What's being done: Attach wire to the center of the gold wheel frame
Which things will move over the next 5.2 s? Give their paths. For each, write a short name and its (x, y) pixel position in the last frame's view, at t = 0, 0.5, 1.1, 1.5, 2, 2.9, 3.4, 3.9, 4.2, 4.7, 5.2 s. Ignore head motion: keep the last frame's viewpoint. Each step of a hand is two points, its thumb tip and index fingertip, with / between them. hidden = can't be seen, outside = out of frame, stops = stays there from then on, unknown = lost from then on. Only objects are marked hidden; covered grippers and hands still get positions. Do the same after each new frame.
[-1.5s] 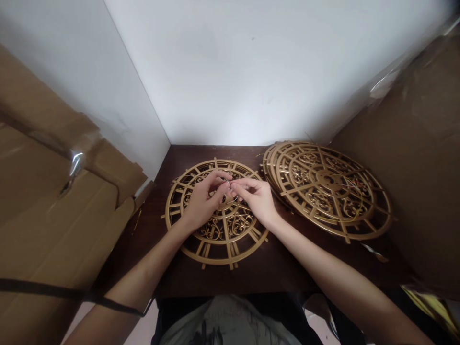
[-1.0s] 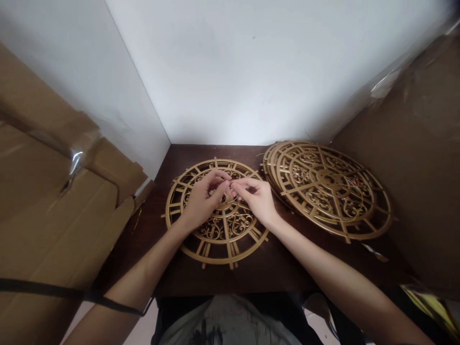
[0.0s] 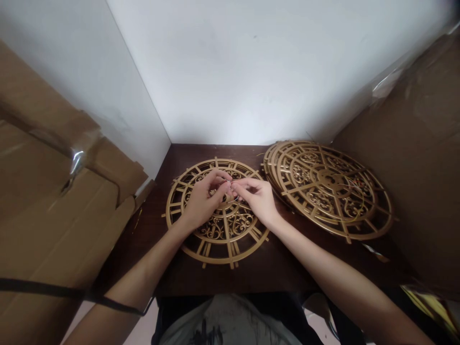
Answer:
red cylindrical pen-shaped tool: hidden hidden (210, 214) (210, 205) (213, 202) (214, 201) (216, 203) stops
left hand: (230, 185)/(231, 182) (229, 184)/(228, 180) (229, 182)/(227, 182) (223, 175)/(220, 178) (221, 174)/(215, 176) (219, 173)/(213, 177) stops
right hand: (232, 186)/(230, 188) (232, 186)/(231, 179) (236, 189)/(231, 189) (230, 196)/(228, 197) (219, 222)/(218, 223) (218, 220)/(225, 223) (224, 217)/(229, 225) stops

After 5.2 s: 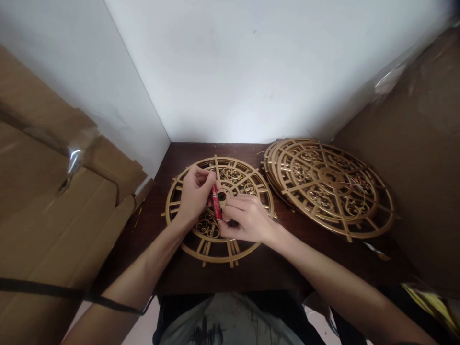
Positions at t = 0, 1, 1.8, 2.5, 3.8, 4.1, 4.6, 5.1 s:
red cylindrical pen-shaped tool: (216, 203) (218, 201) (218, 201) (218, 201) (212, 204) (203, 203) (206, 184) (219, 191)
left hand: (218, 173)/(210, 177) (221, 176)/(213, 179) (222, 176)/(213, 180) (223, 176)/(215, 181) (220, 174)/(211, 179) (215, 170)/(209, 174) (218, 178)/(218, 179) (230, 194)/(231, 195)
right hand: (224, 216)/(229, 224) (222, 221)/(214, 223) (224, 221)/(215, 223) (223, 222)/(214, 223) (221, 221)/(211, 216) (228, 209)/(220, 200) (230, 200)/(225, 183) (235, 191)/(235, 176)

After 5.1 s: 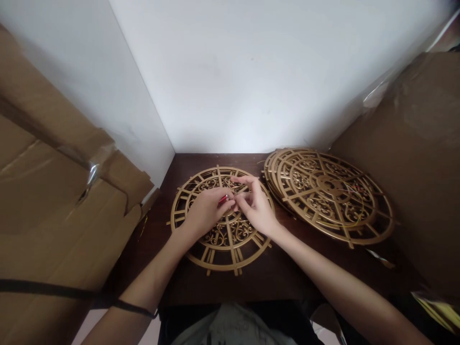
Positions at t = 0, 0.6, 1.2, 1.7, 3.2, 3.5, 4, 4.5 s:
red cylindrical pen-shaped tool: (223, 199) (215, 193) (212, 194) (202, 232) (203, 214) (204, 217) (213, 208) (213, 209)
left hand: (234, 202)/(235, 203) (226, 190)/(227, 191) (222, 185)/(226, 187) (237, 210)/(239, 210) (222, 186)/(228, 179) (221, 193)/(238, 182) (235, 192)/(231, 189) (234, 191)/(231, 189)
right hand: (238, 199)/(238, 184) (236, 207)/(225, 212) (218, 213)/(218, 212) (229, 197)/(227, 197) (239, 186)/(237, 187) (238, 186)/(238, 188) (234, 191)/(235, 193) (232, 193)/(233, 194)

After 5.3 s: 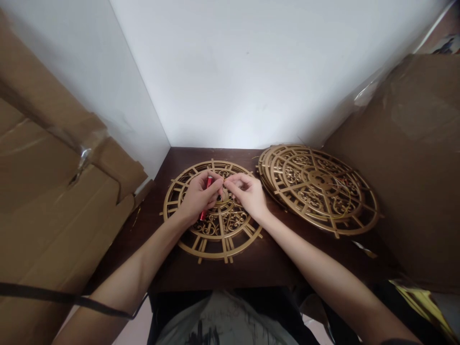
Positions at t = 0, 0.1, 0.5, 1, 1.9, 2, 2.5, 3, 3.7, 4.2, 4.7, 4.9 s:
red cylindrical pen-shaped tool: (206, 199) (206, 199) (210, 208) (211, 209) (216, 199) (218, 200) (214, 202) (213, 202) (213, 205) (211, 204) (206, 198) (204, 194)
small thin wire piece: (224, 182) (224, 182) (225, 180) (226, 181) (233, 176) (233, 177) (228, 178) (228, 178) (228, 179) (233, 178) (218, 195) (211, 207)
left hand: (226, 182)/(221, 183) (226, 181)/(221, 183) (226, 182)/(225, 178) (228, 183)/(223, 179) (225, 182)/(219, 178) (225, 181)/(220, 178) (228, 184)/(224, 176) (228, 183)/(224, 176) (228, 184)/(225, 179) (227, 183)/(224, 180) (213, 170)/(210, 174) (209, 168)/(204, 174)
right hand: (226, 183)/(226, 185) (226, 182)/(227, 184) (227, 181)/(228, 183) (227, 182)/(227, 184) (233, 176)/(233, 178) (233, 176)/(233, 177) (229, 179)/(229, 180) (230, 179)/(231, 181) (230, 180)/(231, 181) (234, 177)/(235, 180) (221, 196)/(221, 198) (215, 209)/(215, 211)

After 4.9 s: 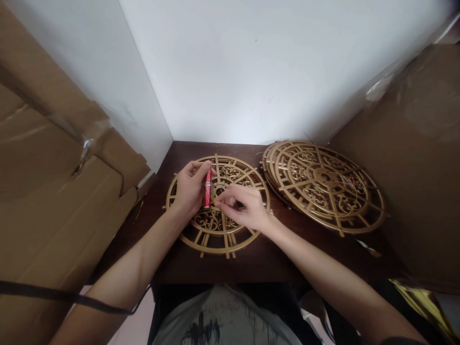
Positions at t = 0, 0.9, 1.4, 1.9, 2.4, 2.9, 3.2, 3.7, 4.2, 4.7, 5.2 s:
red cylindrical pen-shaped tool: (208, 189) (211, 188) (213, 187) (213, 189) (214, 190) (214, 192) stops
left hand: (213, 162)/(207, 168) (211, 162)/(204, 170) (211, 162)/(202, 169) (213, 163)/(205, 170) (214, 165)/(204, 171) (216, 167)/(206, 172) (219, 168)/(209, 172) (221, 169)/(212, 173) stops
right hand: (218, 204)/(219, 205) (218, 207)/(221, 209) (221, 206)/(229, 212) (222, 206)/(231, 215) (223, 205)/(230, 214) (223, 210)/(221, 207) (220, 211)/(209, 206) (221, 212)/(210, 211) stops

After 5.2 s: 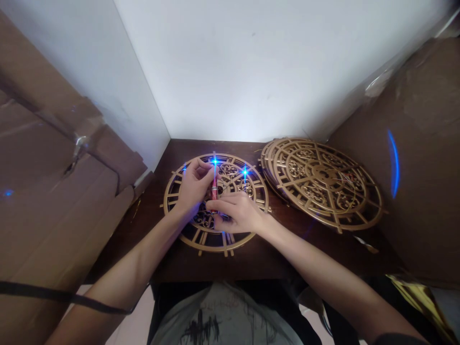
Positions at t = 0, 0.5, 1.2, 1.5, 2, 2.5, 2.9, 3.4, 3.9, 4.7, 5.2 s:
red cylindrical pen-shaped tool: (215, 192) (215, 191) (214, 189) (208, 189) (202, 189) (204, 192) (205, 193) (211, 198) (204, 185) (206, 197) (206, 194)
small thin wire piece: hidden hidden hidden hidden hidden (217, 186) (215, 189) (216, 195) (223, 179) (226, 175) (229, 174)
left hand: (220, 168)/(210, 172) (221, 168)/(212, 172) (217, 165)/(209, 171) (210, 162)/(203, 169) (206, 158)/(198, 166) (214, 161)/(204, 169) (215, 162)/(205, 170) (220, 167)/(212, 172) (206, 156)/(205, 160) (233, 189)/(231, 191) (230, 180)/(224, 188)
right hand: (218, 212)/(206, 210) (217, 212)/(206, 210) (217, 210)/(207, 210) (218, 203)/(208, 200) (225, 185)/(222, 173) (222, 188)/(219, 181) (219, 190)/(221, 184) (216, 197)/(222, 190) (225, 179)/(227, 177) (229, 176)/(233, 173) (232, 172)/(229, 169)

